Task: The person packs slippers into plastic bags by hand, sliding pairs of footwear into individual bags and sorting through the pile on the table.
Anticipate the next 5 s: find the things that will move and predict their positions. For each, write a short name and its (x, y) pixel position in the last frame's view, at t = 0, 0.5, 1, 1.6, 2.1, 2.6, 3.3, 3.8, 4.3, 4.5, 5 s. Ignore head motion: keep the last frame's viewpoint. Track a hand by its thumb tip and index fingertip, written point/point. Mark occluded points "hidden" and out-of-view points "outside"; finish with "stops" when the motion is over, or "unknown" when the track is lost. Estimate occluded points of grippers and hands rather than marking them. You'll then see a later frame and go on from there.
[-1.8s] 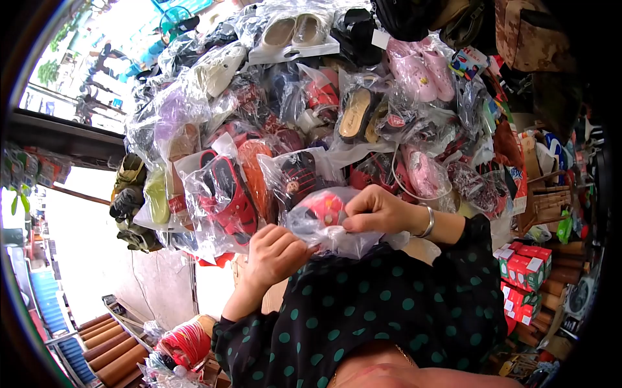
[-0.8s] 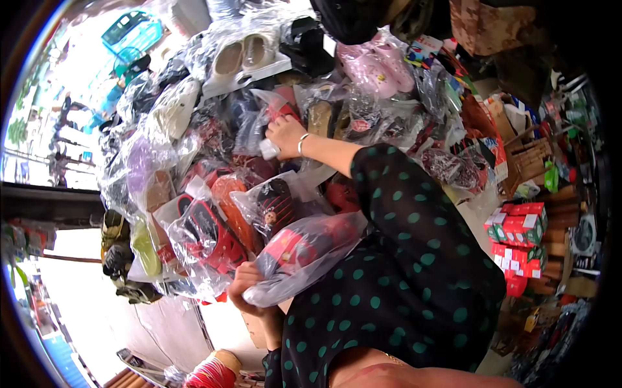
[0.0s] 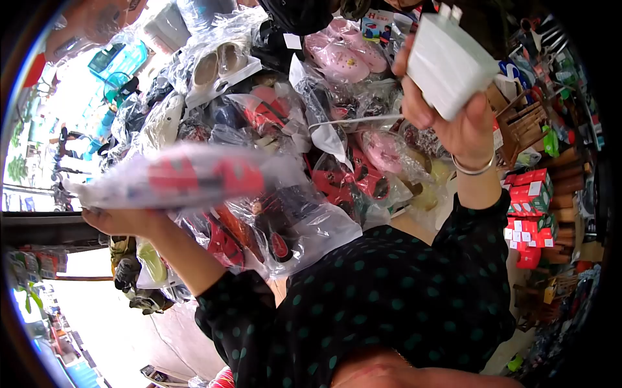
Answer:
bagged red and navy slippers: (199, 178) (238, 118) (236, 126) stops
white charger with cable: (449, 66) (443, 167) (540, 144) (590, 175) (557, 167) (481, 131) (462, 37) (441, 73) stops
bagged tan and black sandals: (321, 109) (306, 127) (278, 122) (295, 111) (295, 124) stops
bagged pink slippers: (385, 151) (385, 151) (385, 151) (385, 151) (385, 151) (385, 151) (385, 151) (380, 146) (390, 155) (345, 160) (340, 93)
clear bag with black patterned slipper: (358, 107) (358, 107) (358, 107) (358, 107) (358, 107) (358, 107) (358, 107) (358, 107) (343, 108) (378, 74) (425, 87)
left hand: (99, 190)/(96, 185) (292, 151)/(274, 127) (262, 123)/(263, 120) (332, 117)/(326, 95) (415, 175)/(422, 167) (492, 146)/(492, 139) (426, 144)/(428, 136) (394, 154)/(370, 139) (380, 191)/(362, 168) (341, 225)/(308, 209) (349, 126)/(332, 109)
right hand: (479, 103)/(396, 47) (452, 186)/(417, 152) (548, 160)/(526, 129) (593, 184)/(583, 166) (559, 174)/(546, 163) (483, 135)/(460, 133) (464, 49)/(467, 50) (436, 73)/(438, 64) (382, 105)/(377, 95) (404, 73)/(406, 74) (447, 119)/(453, 122)

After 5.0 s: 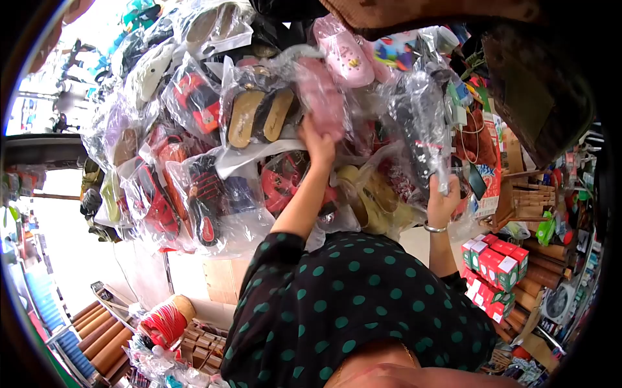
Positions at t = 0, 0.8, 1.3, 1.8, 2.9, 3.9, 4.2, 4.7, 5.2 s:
bagged red and navy slippers: (196, 101) (196, 101) (196, 101) (196, 101) (201, 96) (227, 85) (239, 96) (224, 104) (224, 104)
bagged tan and black sandals: (259, 114) (254, 114) (177, 58) (255, 83) (284, 80) stops
bagged pink slippers: (321, 97) (302, 102) stops
clear bag with black patterned slipper: (424, 131) (375, 150) (373, 148) (368, 142) (362, 149) (360, 147) (350, 150) (356, 177) (356, 177)
left hand: (319, 135)/(306, 111) (254, 122)/(225, 105) (169, 60)/(186, 37) (259, 83)/(239, 65) (168, 94)/(160, 81) (225, 73)/(209, 55) (227, 91)/(215, 80) (260, 181)/(256, 156) (266, 187)/(261, 182)
right hand: (433, 178)/(439, 184) (369, 208)/(379, 194) (377, 193)/(380, 182) (370, 192)/(374, 184) (362, 189)/(368, 186) (360, 189)/(367, 184) (350, 187)/(356, 169) (297, 179)/(311, 140) (299, 167)/(298, 158)

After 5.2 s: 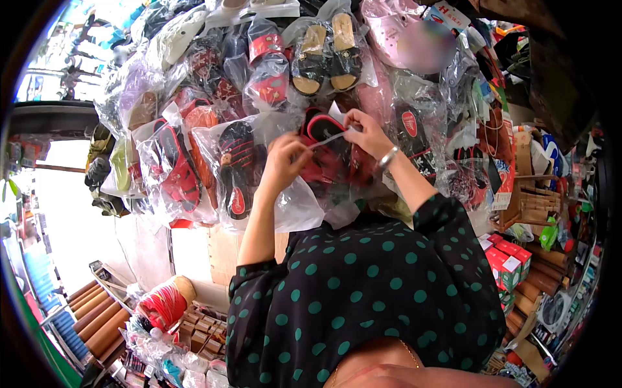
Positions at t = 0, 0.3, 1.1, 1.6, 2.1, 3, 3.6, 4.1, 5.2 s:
bagged red and black sandals: (332, 155) (341, 159) (336, 178) (327, 194) (362, 129) (353, 146) (333, 153) (316, 151) (328, 179)
left hand: (309, 153)/(304, 148) (308, 164)/(298, 156) (328, 207)/(315, 197) (342, 254)/(332, 243) (279, 195)/(272, 190) (316, 144)/(301, 132) (302, 180)/(300, 146) (290, 182)/(288, 152) (286, 195)/(289, 160)
right hand: (345, 136)/(345, 127) (380, 171)/(385, 160) (366, 121)/(360, 118) (327, 158)/(328, 165) (440, 113)/(438, 119) (417, 121)/(415, 121) (366, 100)/(361, 100) (337, 133)/(333, 118) (362, 189)/(361, 175)

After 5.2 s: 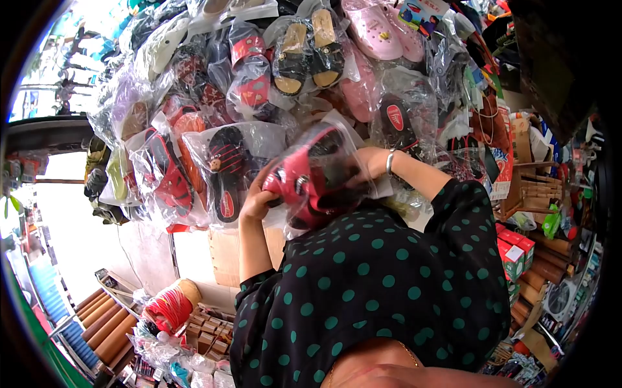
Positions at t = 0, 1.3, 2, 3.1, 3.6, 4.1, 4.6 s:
bagged red and black sandals: (317, 177) (322, 186) (319, 176) (303, 219) (318, 247) (328, 168) (330, 165)
frosted bag with black striped slipper: (235, 173) (235, 173) (235, 173) (235, 173) (235, 173) (240, 174) (183, 204)
left hand: (272, 196)/(275, 161) (285, 156)/(283, 149) (273, 177)/(270, 166) (259, 243)/(248, 232) (233, 252)/(230, 244) (236, 184)/(206, 178) (169, 227)/(161, 222)
right hand: (349, 186)/(348, 172) (352, 144)/(353, 137) (352, 126)/(352, 123) (386, 204)/(386, 199) (407, 217)/(410, 215) (363, 134)/(364, 125) (325, 187)/(318, 167)

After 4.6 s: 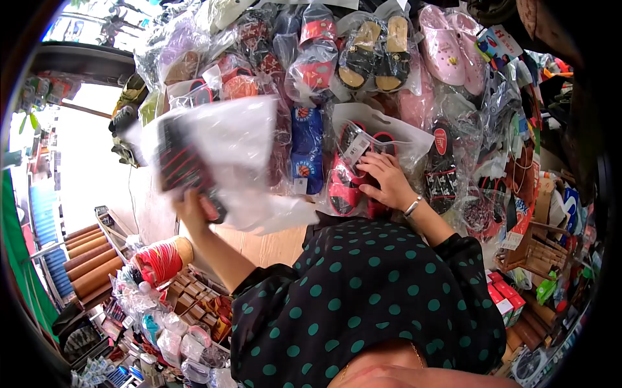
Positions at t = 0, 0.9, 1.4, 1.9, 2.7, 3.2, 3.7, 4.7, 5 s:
clear bag with black patterned slipper: (442, 163) (442, 163) (442, 163) (444, 152) (447, 178) (461, 196) (453, 180) stops
bagged red and black sandals: (367, 167) (344, 170) stops
frosted bag with black striped slipper: (216, 163) (374, 152) (381, 157) (394, 149) (411, 146) stops
bagged maroon patterned slippers: hidden hidden hidden (476, 214) (476, 214) (474, 200) (475, 201) (478, 189) (478, 189)
left hand: (195, 182)/(187, 174) (356, 138)/(346, 110) (365, 170)/(363, 142) (413, 190)/(424, 162) (429, 188)/(438, 177) (460, 206)/(480, 188) (447, 200)/(455, 182) (432, 209)/(445, 179) (431, 215)/(442, 183)
right hand: (363, 186)/(361, 165) (413, 171)/(416, 154) (405, 192)/(418, 175) (450, 172)/(464, 162) (459, 191)/(468, 184) (471, 215)/(485, 204) (475, 218)/(482, 216) (402, 226)/(393, 224) (404, 229)/(402, 221)

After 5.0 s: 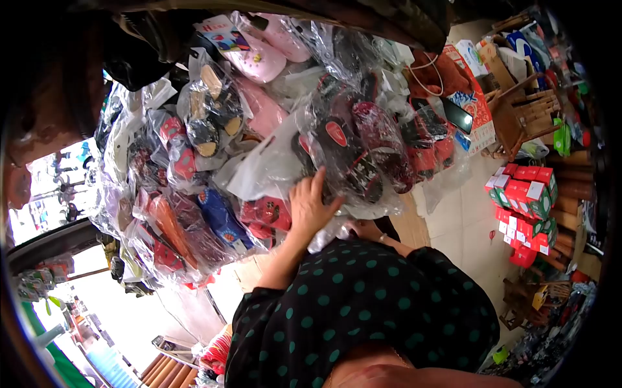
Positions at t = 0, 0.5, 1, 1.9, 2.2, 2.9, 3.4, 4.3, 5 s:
clear bag with black patterned slipper: (348, 155) (348, 155) (348, 155) (348, 155) (348, 155) (348, 155) (348, 155) (348, 155) (323, 178)
loose black patterned slipper: hidden hidden hidden hidden hidden hidden hidden (341, 31) (342, 145)
left hand: (343, 206)/(324, 175) (332, 207)/(320, 178) (329, 206)/(317, 179) (333, 197)/(316, 171) (334, 196)/(317, 170) (329, 200)/(306, 177) (329, 203)/(316, 189) (343, 203)/(340, 203) (283, 209)/(291, 210)
right hand: (349, 225)/(346, 218) (359, 223)/(355, 222) (330, 38)/(334, 39) outside (334, 2)/(345, 1) (327, 158)/(313, 135) (362, 68)/(360, 60) (344, 31)/(353, 28) (373, 184)/(379, 185)

